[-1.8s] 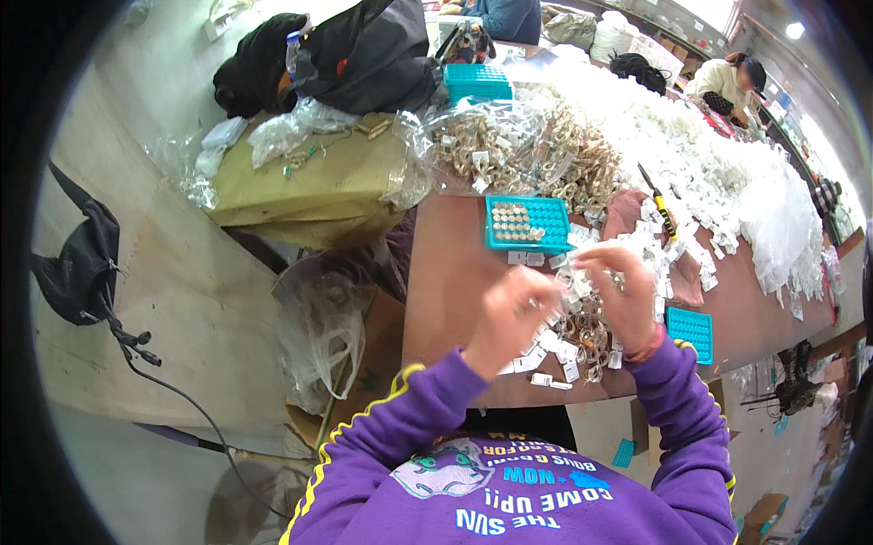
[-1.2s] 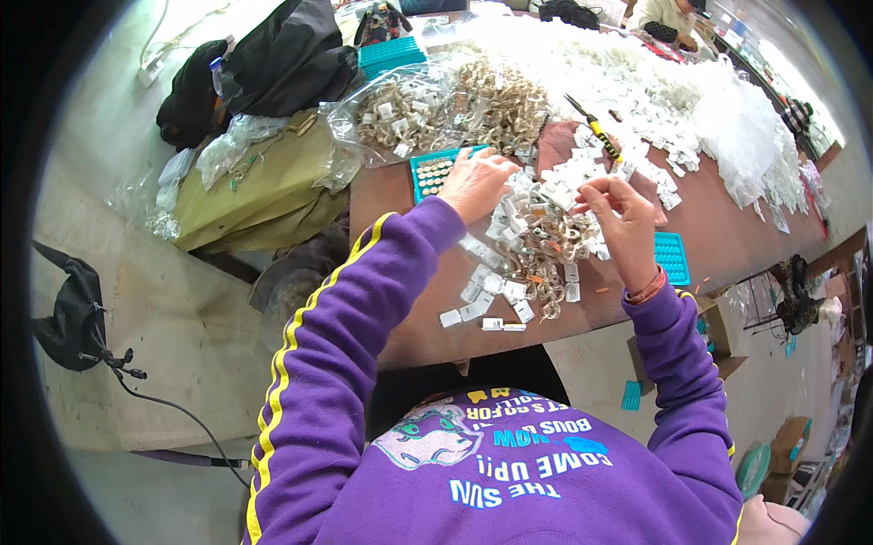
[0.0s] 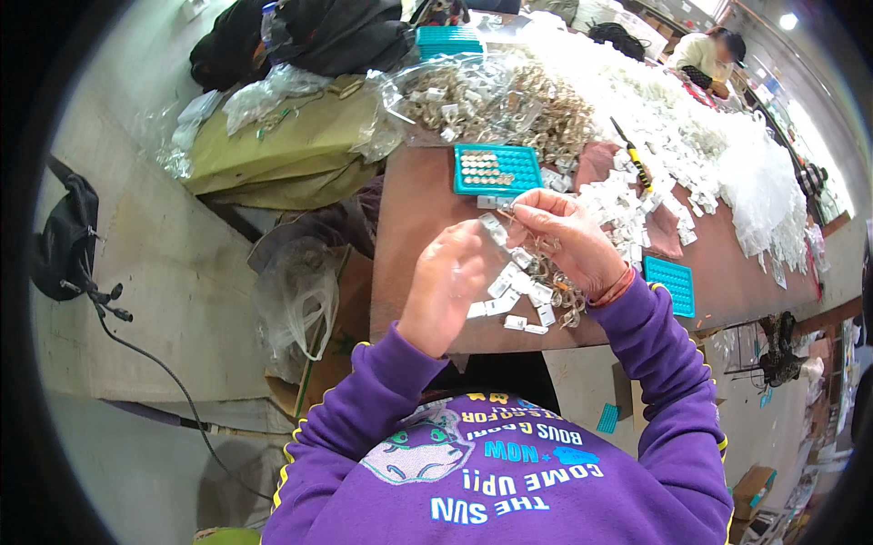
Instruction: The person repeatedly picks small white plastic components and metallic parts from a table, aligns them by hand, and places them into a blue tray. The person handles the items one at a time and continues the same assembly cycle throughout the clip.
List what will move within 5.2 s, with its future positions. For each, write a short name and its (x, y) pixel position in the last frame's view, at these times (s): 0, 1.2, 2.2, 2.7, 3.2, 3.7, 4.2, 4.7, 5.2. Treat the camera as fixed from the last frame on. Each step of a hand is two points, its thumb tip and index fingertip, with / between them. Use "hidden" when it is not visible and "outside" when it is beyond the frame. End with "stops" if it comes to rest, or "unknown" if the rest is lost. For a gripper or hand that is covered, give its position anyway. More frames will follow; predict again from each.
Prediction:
white hinged plastic battery case: hidden (441, 259) (466, 245) (487, 258) (488, 258) (484, 255) (461, 195) (469, 192) (471, 190)
coiled LED wire string: (532, 237) (500, 255) (510, 288) (509, 314) (505, 294) (501, 284) (481, 236) stops
left hand: (461, 226)/(468, 224) (461, 238)/(471, 235) (471, 259)/(463, 251) (489, 279)/(477, 265) (480, 261)/(472, 255) (477, 259)/(467, 251) (448, 198)/(454, 196) (456, 192)/(460, 192) (460, 190)/(467, 189)
right hand: (525, 208)/(514, 212) (494, 254)/(494, 240) (497, 256)/(495, 258) (500, 274)/(501, 274) (505, 261)/(504, 265) (503, 277)/(504, 274) (520, 207)/(514, 201) (515, 179)/(515, 175) (508, 180)/(507, 175)

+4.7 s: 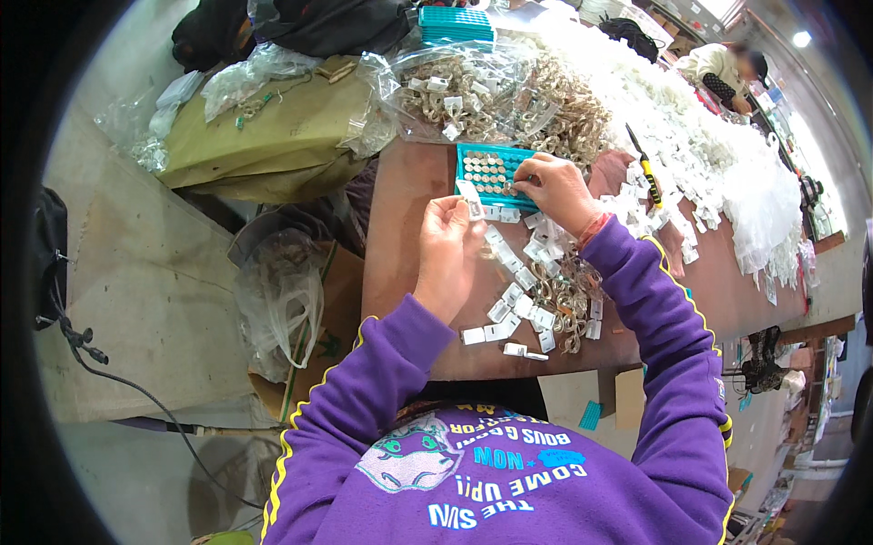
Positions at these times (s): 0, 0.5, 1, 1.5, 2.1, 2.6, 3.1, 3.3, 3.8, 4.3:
white hinged plastic battery case: (471, 200) (474, 200) (491, 201) (494, 203) (486, 202) (487, 202) (494, 208) (496, 211) (488, 200) (512, 239)
coiled LED wire string: (481, 254) (478, 251) (488, 257) (484, 258) (482, 254) (481, 253) (485, 260) (484, 263) (482, 257) (490, 288)
silver button cell battery: (511, 187) (505, 188) (493, 207) (495, 207) hidden hidden hidden hidden hidden hidden
silver button cell battery: hidden hidden hidden hidden (506, 192) (510, 192) (495, 209) (496, 212) (486, 204) hidden
left hand: (456, 200)/(461, 199) (462, 200)/(470, 198) (485, 210)/(484, 206) (483, 208)/(485, 207) (470, 203)/(477, 202) (473, 206)/(479, 202) (482, 208)/(485, 207) (481, 211)/(485, 209) (475, 205)/(480, 200) (484, 226)/(510, 219)
right hand: (521, 185)/(520, 180) (513, 186)/(511, 180) (506, 208)/(504, 201) (512, 212)/(507, 199) (536, 163)/(531, 146) (520, 193)/(519, 183) (507, 214)/(508, 203) (506, 215)/(506, 205) (507, 215)/(498, 193) (514, 252)/(518, 222)

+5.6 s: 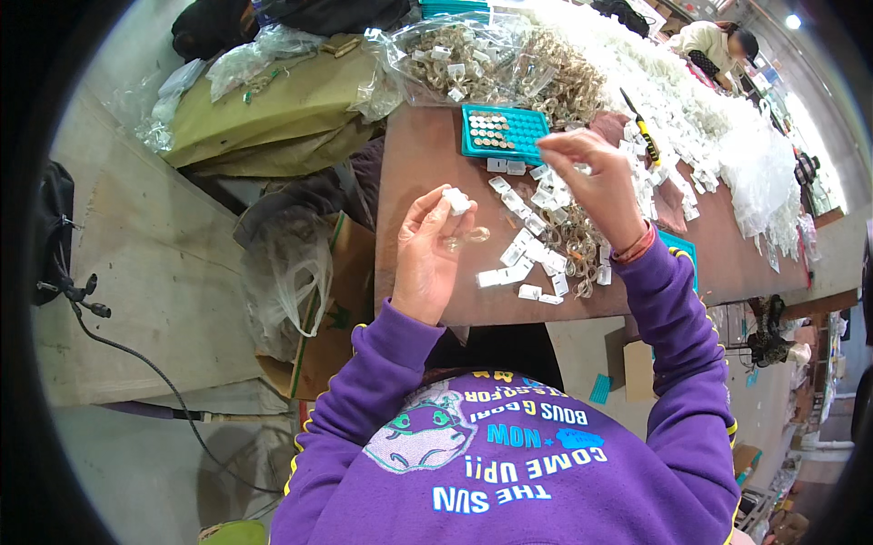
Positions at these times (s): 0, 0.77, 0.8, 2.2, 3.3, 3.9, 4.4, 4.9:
white hinged plastic battery case: (457, 202) (473, 208) (473, 208) (487, 221) (482, 222) hidden hidden hidden
coiled LED wire string: (468, 237) (474, 247) (475, 248) (481, 254) (474, 256) hidden hidden hidden
white hinged plastic battery case: hidden hidden hidden hidden hidden hidden (562, 153) (462, 224)
left hand: (440, 204)/(445, 187) (456, 210)/(463, 194) (456, 209)/(464, 195) (477, 214)/(488, 206) (469, 214)/(479, 210) (537, 133)/(541, 118) (566, 160)/(566, 150) (457, 223)/(462, 213)
right hand: (548, 161)/(543, 145) (511, 200)/(511, 199) (510, 199)/(510, 200) (504, 217)/(502, 204) (497, 222)/(497, 212) (655, 212)/(653, 211) (622, 210)/(623, 202) (585, 183)/(585, 180)

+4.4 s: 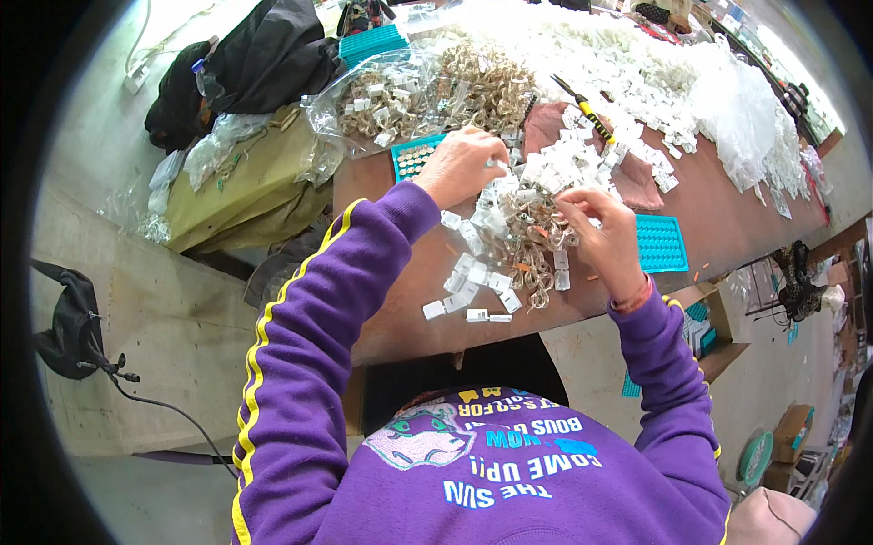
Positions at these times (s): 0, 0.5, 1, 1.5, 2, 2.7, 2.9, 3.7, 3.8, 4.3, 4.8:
white hinged plastic battery case: (496, 165) (408, 261) (386, 250) (369, 252) (395, 251) (391, 253) (397, 265) (416, 244) (417, 242) (435, 250) (447, 265)
coiled LED wire string: hidden (534, 204) (499, 181) (457, 252) (447, 256) (446, 252) (452, 256) (460, 267) (463, 269) (477, 300) (482, 326)
left hand: (503, 170)/(500, 160) (403, 262)/(406, 252) (394, 253)/(402, 238) (396, 250)/(396, 234) (420, 253)/(426, 238) (423, 250)/(423, 237) (432, 253)/(430, 240) (421, 260)/(410, 250) (422, 258)/(411, 248) (436, 267)/(429, 260) (450, 289)/(435, 274)
right hand: (563, 208)/(564, 198) (524, 189)/(524, 186) (515, 150)/(512, 157) (462, 224)/(461, 232) (448, 259)/(443, 264) (456, 261)/(452, 240) (450, 257)/(445, 243) (451, 247)/(441, 251) (448, 249)/(440, 255) (447, 268)/(453, 274) (454, 283)/(451, 278)

